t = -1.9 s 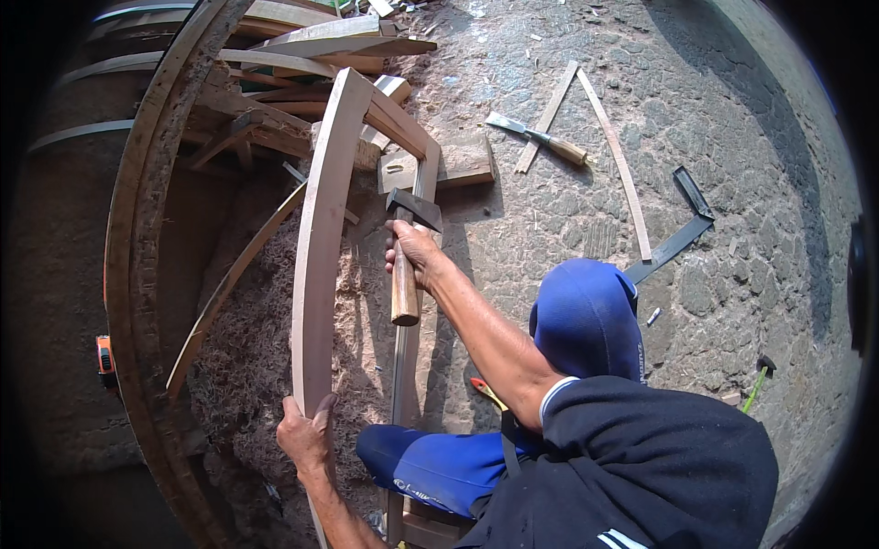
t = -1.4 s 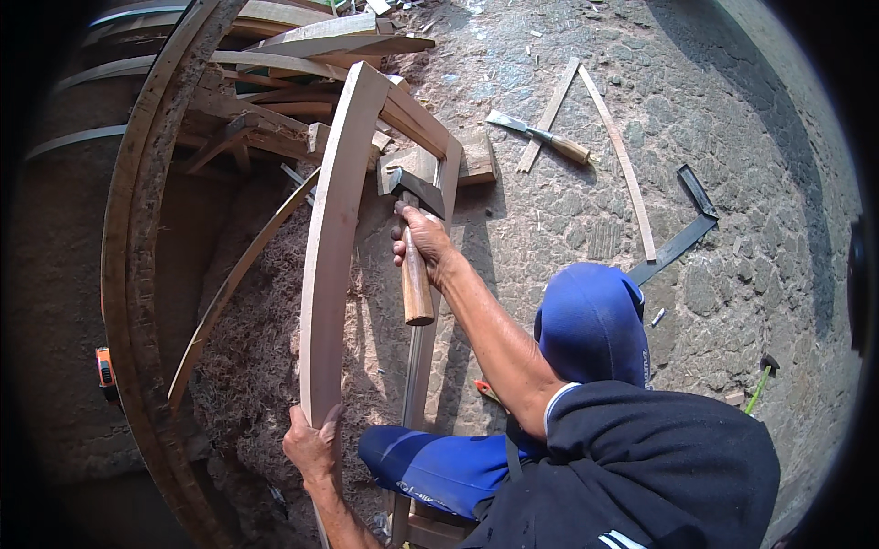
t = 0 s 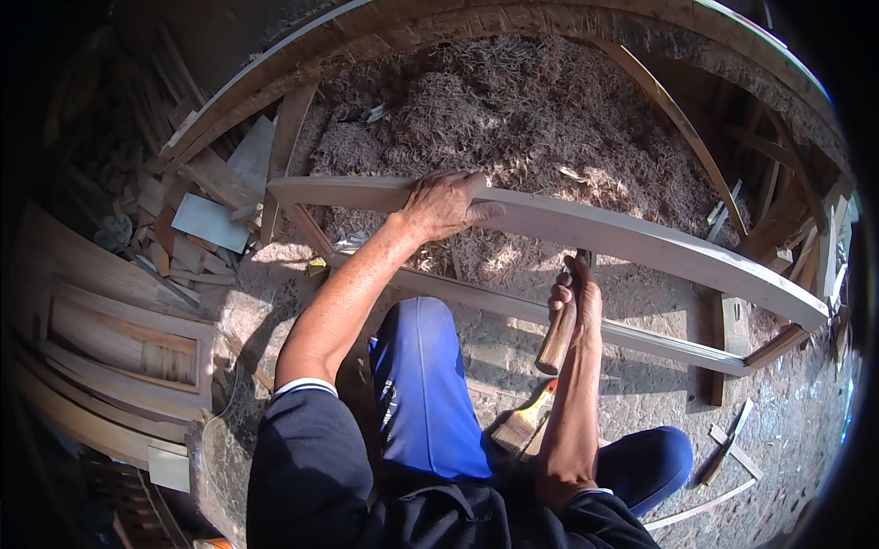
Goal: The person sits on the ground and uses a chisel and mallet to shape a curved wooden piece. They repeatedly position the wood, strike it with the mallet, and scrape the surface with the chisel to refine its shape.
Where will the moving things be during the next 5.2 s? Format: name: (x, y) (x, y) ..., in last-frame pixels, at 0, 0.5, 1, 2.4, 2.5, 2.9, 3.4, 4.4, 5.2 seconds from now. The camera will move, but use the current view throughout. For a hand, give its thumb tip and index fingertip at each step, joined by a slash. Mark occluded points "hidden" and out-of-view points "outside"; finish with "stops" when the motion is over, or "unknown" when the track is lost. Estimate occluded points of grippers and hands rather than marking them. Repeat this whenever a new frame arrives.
hatchet with wooden handle: (567, 305) (390, 317) (336, 299) (329, 268) (334, 278) (327, 268) (359, 314) (371, 304) (378, 300)
wooden frame with two short end pieces: (563, 222) (493, 221) (445, 211) (417, 202) (415, 203) (420, 201) (417, 206) (416, 210) (441, 219)
long wooden rail with yellowish edge: (529, 313) (486, 302) (439, 293) (421, 293) (417, 292) (424, 291) (423, 293) (418, 307) (438, 304)
left hand: (502, 213)/(474, 190) (288, 186)/(285, 179) (260, 192)/(283, 187) (262, 191)/(288, 187) (263, 191)/(286, 185) (267, 191)/(292, 188) (269, 206)/(292, 198) (260, 217)/(287, 207) (258, 225)/(283, 211)
right hand: (581, 257)/(568, 259) (383, 292)/(376, 294) (324, 276)/(322, 280) (319, 244)/(319, 243) (324, 255)/(325, 255) (316, 242)/(316, 244) (340, 317)/(352, 313) (361, 305)/(372, 293) (378, 315)/(384, 301)

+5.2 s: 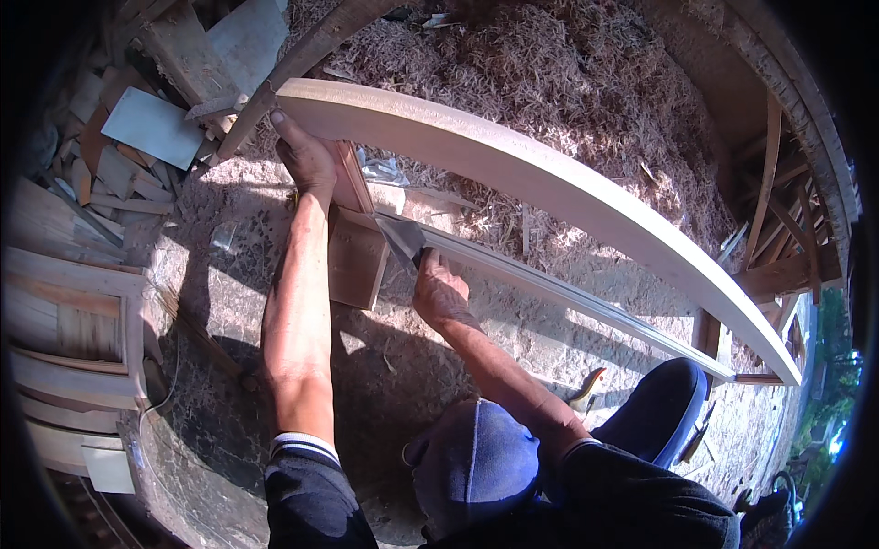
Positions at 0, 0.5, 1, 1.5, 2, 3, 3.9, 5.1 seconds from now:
hatchet with wooden handle: (420, 261) (417, 291) (585, 324) (658, 393) (684, 413) (689, 400) (709, 390) (701, 380)
wooden frame with two short end pieces: (570, 185) (567, 200) (627, 272) (743, 331) (766, 353) (771, 354) (760, 301) (760, 309)
long wooden rail with yellowish edge: (543, 288) (545, 294) (554, 297) (709, 374) (732, 394) (729, 399) (701, 371) (708, 373)
left hand: (262, 117)/(298, 105) (265, 122)/(280, 109) (266, 106)/(287, 95) (710, 323)/(730, 298) (773, 369)/(774, 354) (753, 411)/(757, 405) (770, 380)/(771, 371) (773, 380)/(774, 375)
right hand: (421, 281)/(429, 263) (428, 300)/(428, 281) (589, 331)/(590, 322) (646, 387)/(649, 386) (680, 400)/(679, 404) (689, 387)/(688, 389) (704, 382)/(704, 388) (692, 377)/(697, 378)

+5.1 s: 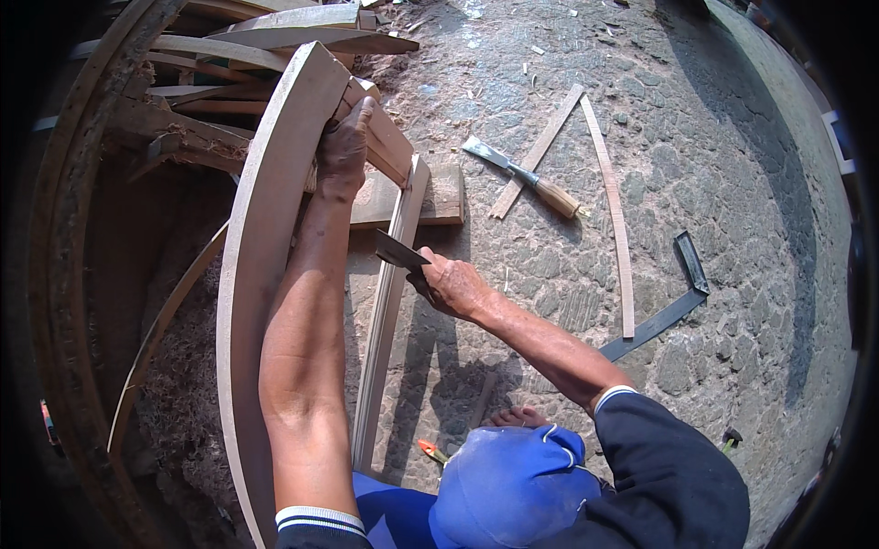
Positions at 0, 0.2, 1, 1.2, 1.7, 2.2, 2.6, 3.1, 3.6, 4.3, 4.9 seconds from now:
hatchet with wooden handle: (419, 268) (416, 268) (496, 302) stops
wooden frame with two short end pieces: (247, 302) (245, 305) (266, 325) (287, 350) (300, 452) (293, 467) hidden outside (199, 498) (343, 406) (301, 527)
long wooden rail with yellowish edge: (376, 354) (376, 356) (381, 337) (404, 225) (349, 475) (346, 492) outside outside hidden (233, 390) (254, 516)
left hand: (370, 96)/(364, 89) (373, 99)/(354, 86) (389, 111)/(376, 103) (391, 107)/(387, 107) (377, 415)/(405, 400) (359, 463)/(369, 425) (258, 525)/(260, 511) unknown
right hand: (419, 279)/(422, 262) (417, 280)/(424, 266) (480, 315)/(498, 309) (467, 268)/(473, 255) (234, 418)/(209, 367) (277, 519)/(243, 503) (71, 408)/(44, 366) unknown

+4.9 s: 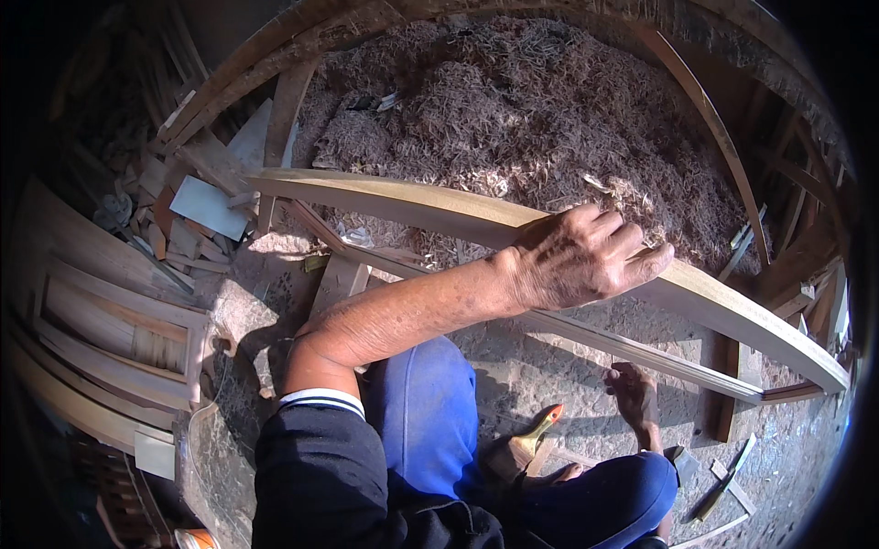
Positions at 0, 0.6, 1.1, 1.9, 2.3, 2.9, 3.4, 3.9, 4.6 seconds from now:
wooden frame with two short end pieces: (563, 327) (524, 322) (526, 316) (540, 337) (555, 333) (642, 329) (628, 352) (701, 380) (630, 353)
long wooden rail with yellowish edge: (563, 240) (500, 221) (493, 254) (523, 259) (529, 264) (635, 296) (672, 314) (744, 307) (678, 302)
left hand: (634, 264)/(669, 246) (596, 278)/(582, 218) (543, 308)/(528, 256) (554, 302)/(528, 253) (561, 300)/(535, 253) (540, 285)/(495, 236) (497, 259)/(467, 211) (477, 193)/(454, 139) (496, 254)/(474, 209)
right hand: (617, 371)/(617, 364) (693, 296)/(721, 284) (676, 341)/(706, 332) (674, 334)/(702, 323) (680, 339)/(705, 328) (686, 340)/(712, 317) (745, 408)/(741, 387) (811, 374)/(811, 353) (738, 402)/(730, 400)

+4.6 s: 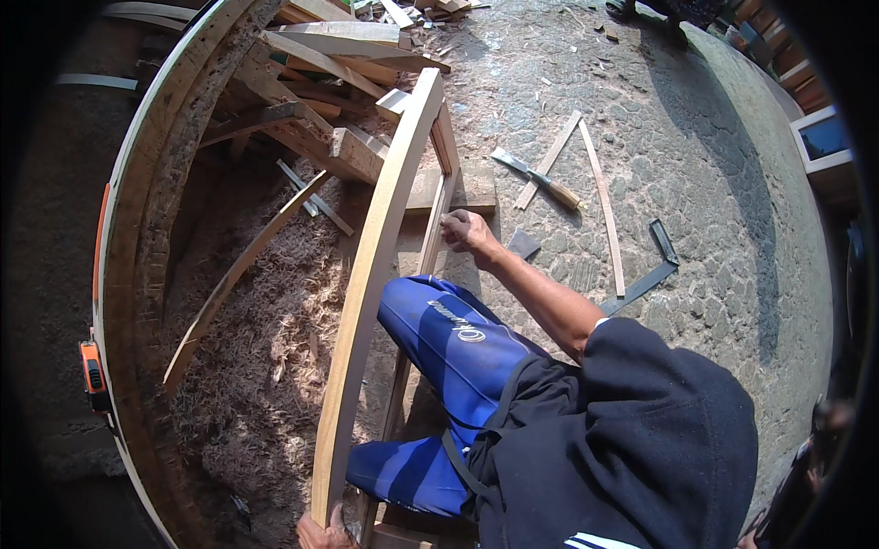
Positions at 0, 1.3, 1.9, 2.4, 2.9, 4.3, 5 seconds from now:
hatchet with wooden handle: (523, 251) (470, 208) (465, 207) (482, 236) (551, 276) (541, 280) (541, 280)
wooden frame with two short end pieces: (402, 368) (402, 365) (399, 364) (401, 363) (423, 108) (400, 366) (405, 334)
long wooden rail with yellowish edge: (357, 323) (355, 322) (356, 322) (342, 314) (398, 328) (431, 431) (462, 335)
left hand: (339, 497)/(315, 510) (342, 488)/(317, 503) (345, 487)/(319, 503) (347, 498)/(323, 513) (383, 495)/(362, 505) (444, 436)/(425, 452) (398, 436)/(367, 431)
right hand: (448, 218)/(449, 222) (444, 192)/(452, 199) (442, 185)/(445, 191) (464, 230)/(470, 227) (532, 247)/(544, 231) (388, 92)/(385, 81) (409, 107)/(403, 90)

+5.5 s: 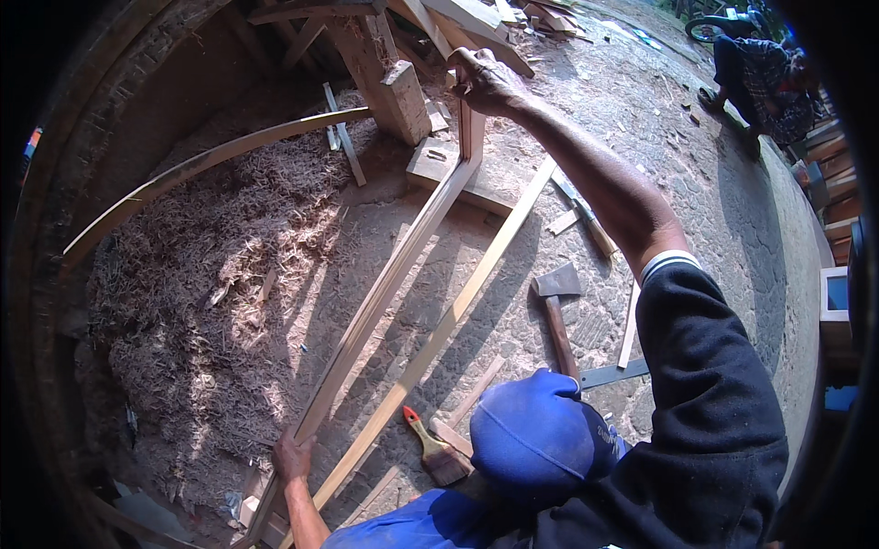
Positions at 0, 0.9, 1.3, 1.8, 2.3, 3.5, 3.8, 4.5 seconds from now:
wooden frame with two short end pieces: (378, 295) (392, 294) (392, 289) (367, 340) (309, 432) (327, 415) (313, 429) (181, 469)
left hand: (314, 441)/(297, 431) (339, 402)/(322, 402) (340, 399)/(322, 399) (346, 396)/(326, 396) (314, 401)/(296, 399) (273, 486)/(247, 476) (302, 470)/(289, 466) (169, 519)/(148, 527)
right hand: (451, 89)/(447, 65) (393, 119)/(418, 118) (406, 121)/(431, 119) (354, 326)/(358, 304) (360, 367)/(344, 354) (371, 355)/(357, 341) (370, 353)/(356, 340) (268, 300)/(204, 313)

